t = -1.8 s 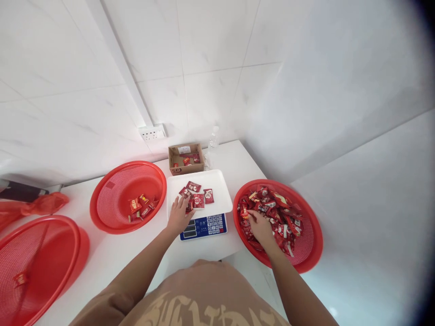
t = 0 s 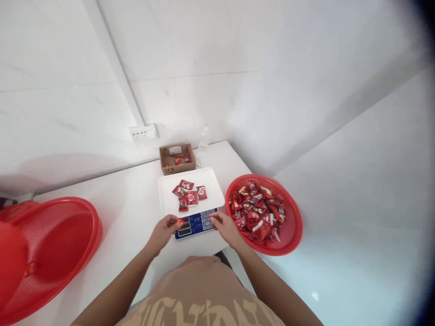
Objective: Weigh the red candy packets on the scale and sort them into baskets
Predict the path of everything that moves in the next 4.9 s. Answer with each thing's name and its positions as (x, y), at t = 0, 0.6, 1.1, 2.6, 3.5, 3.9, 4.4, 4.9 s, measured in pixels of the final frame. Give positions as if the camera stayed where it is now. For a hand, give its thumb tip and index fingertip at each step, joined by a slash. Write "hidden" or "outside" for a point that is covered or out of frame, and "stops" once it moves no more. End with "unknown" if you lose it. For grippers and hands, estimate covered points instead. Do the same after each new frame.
large red mesh basket: (48, 254) (48, 254) (48, 254) (118, 218) stops
small orange-red candy packet: (180, 223) (176, 214) (161, 212) hidden (149, 205) stops
bunch of three red candy packets: (185, 197) (185, 197) (185, 197) (185, 197) (189, 194) (179, 190) (129, 209) (129, 209)
left hand: (182, 223)/(180, 222) (181, 212)/(179, 210) (164, 209)/(162, 208) (161, 197)/(156, 193) (197, 200)/(191, 187) (179, 192)/(180, 185) (185, 195)/(180, 183) (192, 191)/(199, 186)
right hand: (211, 217)/(209, 217) (232, 207)/(232, 198) (230, 204)/(227, 200) (245, 205)/(243, 203) (236, 203)/(234, 201) (242, 207)/(241, 206) (240, 208)/(240, 206) (244, 216)/(244, 214)

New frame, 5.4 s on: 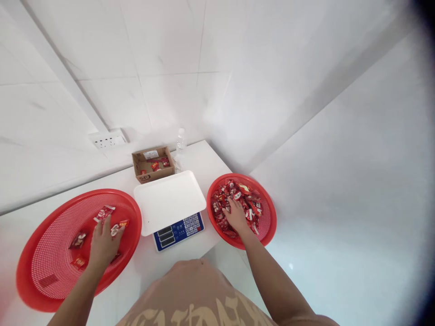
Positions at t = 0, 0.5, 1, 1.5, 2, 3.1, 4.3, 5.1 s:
handful of red candy packets: hidden hidden (237, 198) (186, 213) (163, 205) (166, 202) stops
red and white candy packet: hidden hidden hidden hidden (187, 208) (192, 220) (176, 190) (176, 190)
bright red candy packet: hidden hidden hidden (196, 227) (194, 218) (176, 234) (180, 245) (178, 246)
left hand: (121, 225)/(109, 215) (161, 222)/(157, 210) (177, 219)/(175, 207) (182, 206)/(186, 208) (159, 196)/(167, 204) (178, 232)/(176, 232) (182, 243)/(180, 242) (178, 243)/(175, 243)
right hand: (224, 208)/(227, 198) (233, 208)/(229, 201) (239, 196)/(239, 190) (189, 211)/(188, 206) (192, 204)/(191, 203) (191, 214)/(191, 208) (223, 210)/(219, 204) (212, 197)/(212, 192)

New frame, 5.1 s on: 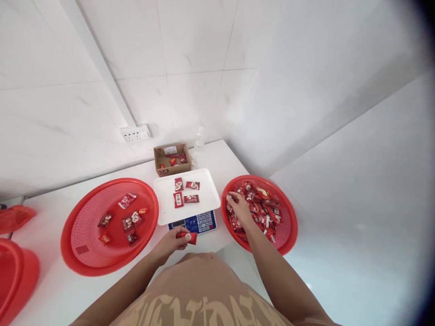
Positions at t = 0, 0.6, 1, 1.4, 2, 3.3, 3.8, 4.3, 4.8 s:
large red mesh basket: (110, 226) (110, 226) (110, 226) (105, 271) (80, 295) (46, 267) stops
handful of red candy packets: (182, 196) (182, 196) (182, 196) (182, 196) (182, 196) (182, 196) (180, 194) (136, 193) (136, 191)
dark red candy packet: (230, 198) (202, 197) stops
bright red candy packet: (191, 238) (196, 228) hidden hidden hidden hidden hidden hidden hidden
left hand: (192, 236)/(189, 235) (191, 231)/(191, 228) (149, 226)/(142, 217) (60, 274)/(11, 279) (60, 263)/(73, 245) (192, 202)/(186, 184) (185, 196)/(182, 193) (167, 192)/(161, 181) (200, 198)/(202, 195)
right hand: (227, 196)/(227, 191) (197, 237)/(190, 222) (231, 213)/(232, 205) (231, 214)/(231, 206) (229, 212)/(230, 204) (229, 213)/(228, 205) (229, 213)/(228, 206) (229, 213)/(227, 206) (232, 217)/(230, 210)

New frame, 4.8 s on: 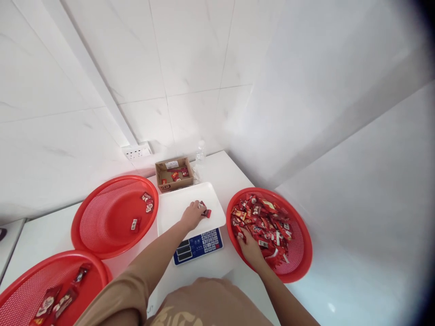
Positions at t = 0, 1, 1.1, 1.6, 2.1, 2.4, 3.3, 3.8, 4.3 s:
red and white candy packet: (201, 206) (116, 207) stops
bunch of red and orange candy packets: hidden hidden hidden (246, 227) (195, 217) (189, 213) stops
left hand: (204, 215)/(206, 211) (147, 225)/(141, 216) (156, 226)/(152, 217) (198, 231)/(196, 220) (188, 213)/(189, 212) (182, 220)/(174, 215) (194, 242)/(192, 241) (193, 247)/(191, 244) (201, 247)/(202, 243)
right hand: (239, 235)/(237, 227) (234, 226)/(232, 214) (237, 227)/(233, 216) (241, 217)/(240, 215) (198, 216)/(201, 208) (204, 221)/(208, 207) (237, 228)/(234, 217) (247, 228)/(244, 217) (227, 233)/(228, 219)

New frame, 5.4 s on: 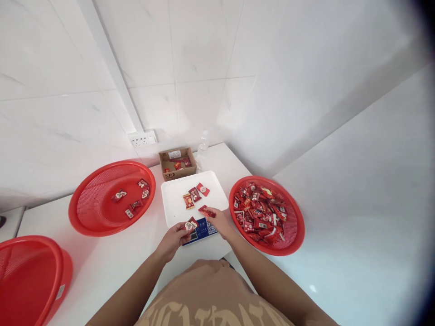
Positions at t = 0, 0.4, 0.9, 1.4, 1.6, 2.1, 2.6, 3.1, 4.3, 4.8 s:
red candy packet with white circle: (203, 189) (203, 189) (203, 189) (205, 189) (205, 187) (222, 225) (220, 238) (210, 248) hidden hidden
dark red and white candy packet: (191, 225) (196, 209) stops
left hand: (192, 228)/(191, 224) (198, 215)/(190, 205) (208, 213)/(206, 202) (204, 192)/(209, 187) (207, 188)/(210, 187) (223, 222)/(222, 221) (229, 243)/(221, 242) (215, 249)/(212, 259) (224, 229)/(220, 234) (225, 225)/(221, 229)
right hand: (206, 216)/(203, 207) (219, 215)/(215, 203) (241, 216)/(236, 207) (240, 218)/(235, 214) (240, 219)/(235, 214) (242, 210)/(236, 208) (222, 236)/(226, 249) (212, 242)/(213, 256) (238, 219)/(233, 209) unknown

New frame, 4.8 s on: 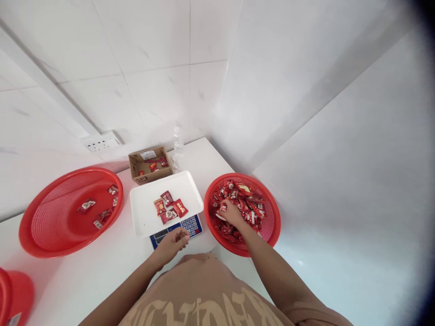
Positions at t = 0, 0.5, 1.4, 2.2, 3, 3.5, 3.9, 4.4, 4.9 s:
large red mesh basket: (10, 299) (10, 299) (10, 299) (10, 299) (10, 299) (35, 242) (59, 220) (81, 221) (81, 221)
red mesh basket: (71, 211) (71, 211) (71, 211) (71, 211) (27, 254) outside stops
left hand: (191, 236)/(189, 238) (191, 232)/(189, 235) (201, 224)/(200, 224) (106, 223)/(99, 221) unknown

